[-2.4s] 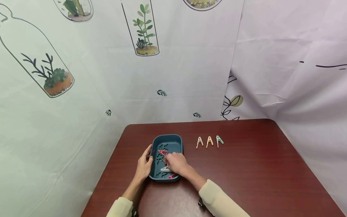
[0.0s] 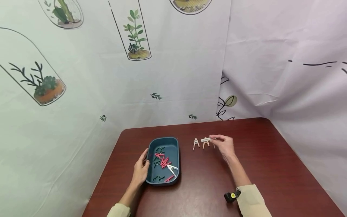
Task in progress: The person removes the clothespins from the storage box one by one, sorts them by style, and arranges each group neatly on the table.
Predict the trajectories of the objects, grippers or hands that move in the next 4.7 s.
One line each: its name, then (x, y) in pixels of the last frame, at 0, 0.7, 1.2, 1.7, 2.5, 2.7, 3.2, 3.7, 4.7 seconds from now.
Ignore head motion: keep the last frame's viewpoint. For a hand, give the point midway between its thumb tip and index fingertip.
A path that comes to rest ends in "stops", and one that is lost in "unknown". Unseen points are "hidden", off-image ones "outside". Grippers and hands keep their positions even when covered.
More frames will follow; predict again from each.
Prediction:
pale grey clothespin: (206, 140) (223, 135) (227, 136) (223, 139) (222, 139) (222, 139) (224, 139) (224, 139) (229, 138)
right hand: (209, 139) (225, 136) (230, 137) (226, 142) (227, 140) (229, 141) (229, 143) (229, 144) (235, 140)

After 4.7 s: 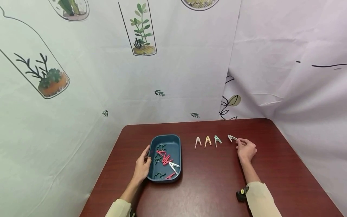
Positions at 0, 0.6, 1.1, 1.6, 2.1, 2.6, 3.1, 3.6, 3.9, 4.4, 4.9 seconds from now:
right hand: (238, 140) (236, 139) (234, 142) (231, 145) (229, 148) (228, 147) (227, 148) (226, 148) (226, 148) (230, 142) (232, 129)

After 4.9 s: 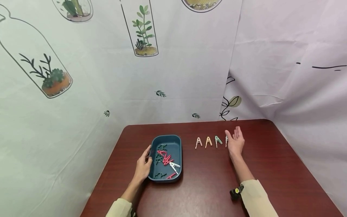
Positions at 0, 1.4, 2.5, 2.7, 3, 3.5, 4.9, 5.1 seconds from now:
white clothespin: (174, 166) hidden (166, 170) (164, 170) (164, 171) (163, 171) (163, 164) (166, 161)
right hand: (232, 129) (170, 156) (167, 163) (166, 163) (167, 159) (163, 165) (161, 161) (164, 157)

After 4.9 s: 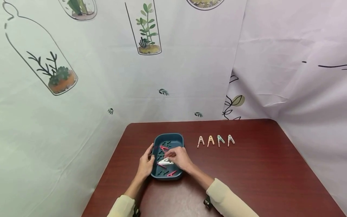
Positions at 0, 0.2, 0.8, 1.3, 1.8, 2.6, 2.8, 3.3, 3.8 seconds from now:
white clothespin: (165, 162) (168, 159) (182, 146) (200, 139) (222, 134) (241, 139) stops
right hand: (163, 159) (167, 155) (182, 143) (201, 136) (226, 133) (246, 139) (246, 139) (245, 141) (243, 141)

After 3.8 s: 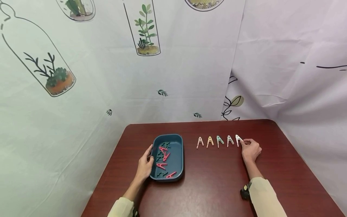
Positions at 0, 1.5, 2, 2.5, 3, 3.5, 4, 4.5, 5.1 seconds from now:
red clothespin: (163, 149) (163, 149) (163, 149) (163, 149) (163, 149) (163, 151) (160, 157) (160, 156) (178, 143)
right hand: (243, 142) (216, 123) (175, 133) (165, 145) (165, 152) (164, 155) (160, 158) (160, 155) (180, 142)

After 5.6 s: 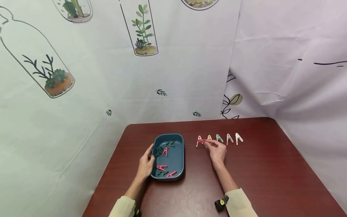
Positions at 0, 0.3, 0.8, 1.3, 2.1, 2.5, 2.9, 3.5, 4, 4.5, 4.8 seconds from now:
red clothespin: (203, 141) (209, 146) (208, 151) (206, 152) stops
right hand: (204, 143) (210, 148) (208, 156) (204, 158) (207, 157) (207, 157) (208, 150) (179, 136) (165, 145) (162, 151) (162, 151)

